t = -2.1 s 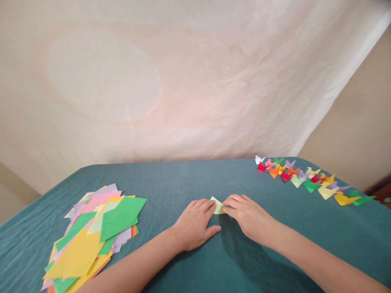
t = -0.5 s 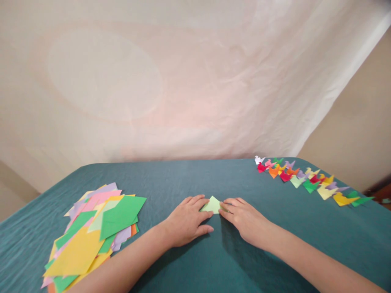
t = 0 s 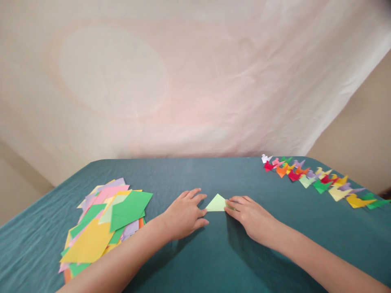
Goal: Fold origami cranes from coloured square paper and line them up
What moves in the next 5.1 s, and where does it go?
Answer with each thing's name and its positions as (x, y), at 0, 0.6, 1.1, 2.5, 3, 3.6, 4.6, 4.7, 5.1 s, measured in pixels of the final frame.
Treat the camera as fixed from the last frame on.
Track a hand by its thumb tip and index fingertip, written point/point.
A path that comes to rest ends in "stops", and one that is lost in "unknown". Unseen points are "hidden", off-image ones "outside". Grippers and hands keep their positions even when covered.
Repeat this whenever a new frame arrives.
left hand: (209, 224)/(208, 215) (204, 227)/(204, 217) (207, 225)/(202, 220) (212, 213)/(215, 216) (204, 208)/(210, 211) (206, 212)/(211, 211) (209, 200)/(210, 203) (208, 198)/(210, 201) (210, 202)/(214, 193)
right hand: (235, 215)/(224, 212) (236, 215)/(226, 214) (245, 212)/(240, 219) (228, 213)/(221, 212) (236, 205)/(223, 202) (230, 208)/(222, 206) (228, 200)/(228, 207) (228, 198)/(227, 204) (227, 199)/(227, 204)

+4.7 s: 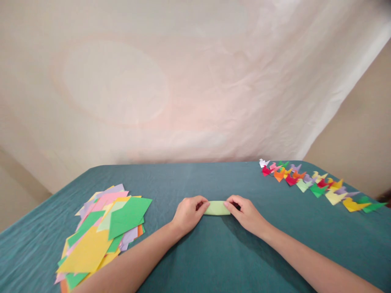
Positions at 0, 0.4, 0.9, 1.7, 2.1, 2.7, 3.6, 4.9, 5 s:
left hand: (208, 204)/(210, 206) (210, 207)/(213, 198) (229, 251)/(225, 215) unknown
right hand: (227, 203)/(227, 210) (226, 204)/(227, 209) (226, 204)/(227, 208) (223, 203)/(220, 206) (223, 202)/(221, 207) (225, 201)/(224, 207) (226, 207)/(221, 205) (229, 220)/(218, 219) (229, 220)/(218, 219)

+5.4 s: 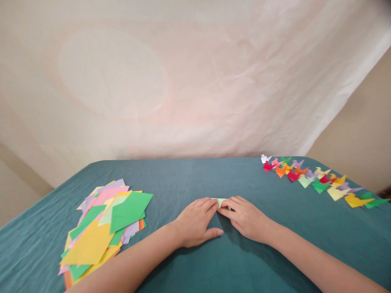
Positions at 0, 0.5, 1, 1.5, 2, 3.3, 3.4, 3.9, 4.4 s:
left hand: (224, 234)/(223, 206) (224, 235)/(223, 207) (223, 235)/(221, 205) (223, 235)/(222, 206) (221, 235)/(224, 211) (214, 229)/(206, 218) (214, 229)/(205, 218) (207, 209)/(204, 211) (211, 213)/(215, 197)
right hand: (231, 217)/(218, 213) (229, 217)/(220, 214) (240, 216)/(231, 217) (230, 216)/(222, 213) (230, 216)/(221, 212) (233, 214)/(228, 215) (234, 213)/(229, 215) (232, 211)/(229, 215) (233, 207)/(225, 195)

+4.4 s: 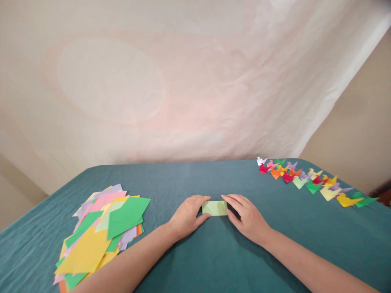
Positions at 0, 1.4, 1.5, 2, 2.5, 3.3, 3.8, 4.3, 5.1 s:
left hand: (209, 216)/(212, 200) (211, 216)/(218, 201) (210, 214)/(218, 202) (210, 215)/(218, 203) (209, 214)/(218, 205) (208, 213)/(211, 216) (205, 211)/(208, 213) (203, 212)/(208, 213) (208, 205)/(209, 201)
right hand: (230, 210)/(222, 198) (228, 209)/(225, 212) (227, 209)/(224, 213) (231, 209)/(222, 204) (230, 211)/(219, 209) (232, 209)/(220, 207) (232, 213)/(221, 209) (232, 215)/(224, 217) (226, 203)/(227, 210)

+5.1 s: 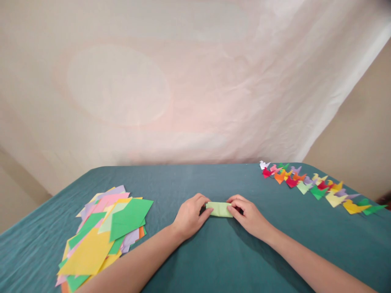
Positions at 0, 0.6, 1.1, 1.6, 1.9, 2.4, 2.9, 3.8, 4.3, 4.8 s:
left hand: (211, 209)/(212, 204) (229, 249)/(229, 217) unknown
right hand: (230, 207)/(230, 214) (230, 208)/(229, 212) (229, 208)/(225, 208) (229, 209)/(224, 206) (229, 210)/(225, 207) (230, 212)/(228, 207) (231, 212)/(229, 207) (223, 202)/(221, 207) stops

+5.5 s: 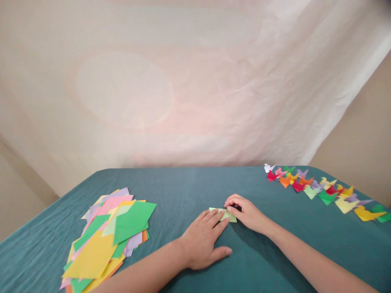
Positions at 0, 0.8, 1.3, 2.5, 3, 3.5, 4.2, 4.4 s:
right hand: (229, 207)/(226, 209) (236, 220)/(228, 218) (234, 225)/(225, 220) (235, 231)/(223, 222) (238, 226)/(232, 228) (236, 226)/(228, 225) (233, 228)/(225, 224) (233, 227)/(225, 225)

